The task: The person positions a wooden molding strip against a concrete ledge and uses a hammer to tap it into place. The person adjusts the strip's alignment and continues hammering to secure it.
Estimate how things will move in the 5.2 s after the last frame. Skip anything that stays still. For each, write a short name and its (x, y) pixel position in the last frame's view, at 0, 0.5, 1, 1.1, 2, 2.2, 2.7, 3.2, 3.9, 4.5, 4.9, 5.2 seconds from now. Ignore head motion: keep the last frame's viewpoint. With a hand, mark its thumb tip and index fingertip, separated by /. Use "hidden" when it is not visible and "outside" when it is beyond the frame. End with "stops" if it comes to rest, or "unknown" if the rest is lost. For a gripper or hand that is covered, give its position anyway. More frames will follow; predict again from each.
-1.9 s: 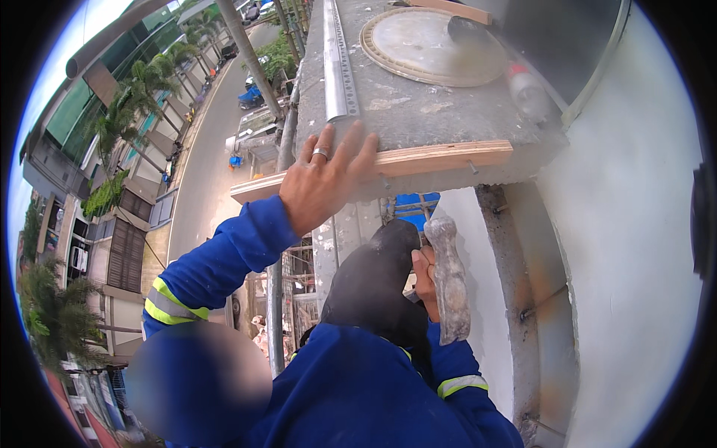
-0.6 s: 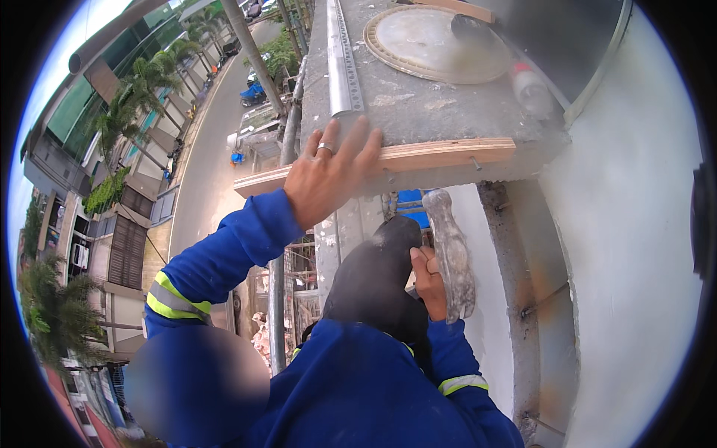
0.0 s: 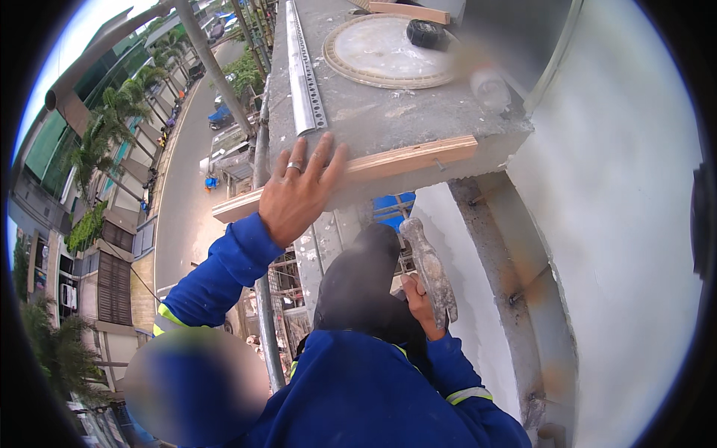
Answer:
claw hammer: (427, 274) (452, 244) (442, 232) (437, 231) (451, 258) (450, 282) (463, 303) (471, 293) (475, 283) (406, 33) (396, 36) (399, 42)
left hand: (322, 182)/(343, 148) (322, 180)/(369, 165) (306, 178)/(367, 164) (306, 178)/(367, 163) (318, 181)/(371, 163) (324, 191)/(365, 154) (338, 190)/(351, 148) (271, 213)/(266, 189) (272, 211)/(267, 185) (273, 212)/(262, 179) (276, 220)/(276, 181) (280, 225)/(289, 179)
right hand: (404, 272)/(407, 288) (416, 246)/(416, 266) (418, 235)/(417, 251) (413, 236)/(413, 249) (417, 254)/(418, 272) (424, 284)/(426, 301) (435, 301)/(437, 321) (441, 296)/(446, 313) (446, 282)/(450, 303) (418, 60)/(438, 66) (398, 47)/(413, 43) (398, 56)/(411, 50)

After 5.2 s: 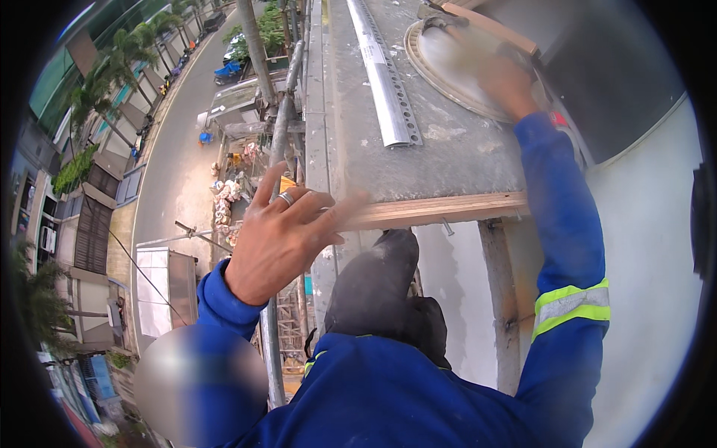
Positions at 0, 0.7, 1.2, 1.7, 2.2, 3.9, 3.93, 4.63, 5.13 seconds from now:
claw hammer: (482, 58) (487, 72) stops
perforated silver metal trim strip: (381, 73) (381, 73) (381, 73) (381, 73) (377, 50) (327, 100) (327, 101) (331, 92) (332, 92)
left hand: (332, 240)/(364, 195) (322, 229)/(361, 191) (323, 222)/(363, 190) (339, 238)/(361, 185) (343, 185)/(337, 153) (334, 83)/(328, 97) (334, 85)/(328, 98) (338, 81)/(330, 93) (340, 84)/(330, 94)
right hand: (474, 71)/(486, 67) (475, 188)/(478, 164) (461, 209)/(465, 186) (417, 145)/(432, 116) (377, 83)/(379, 86) (321, 156)/(348, 147) (321, 158)/(347, 148) (348, 172)/(351, 138) (353, 172)/(346, 139)

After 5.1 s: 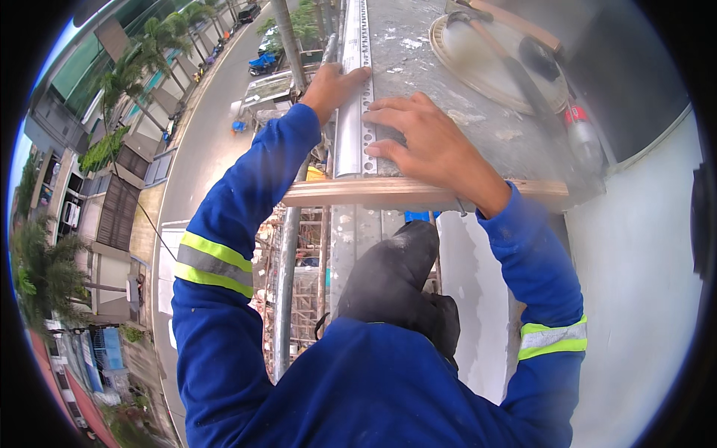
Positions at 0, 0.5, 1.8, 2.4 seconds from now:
right hand: (374, 150)/(369, 120) (382, 167)/(373, 124) (360, 191)/(354, 155) (367, 189)/(356, 156)

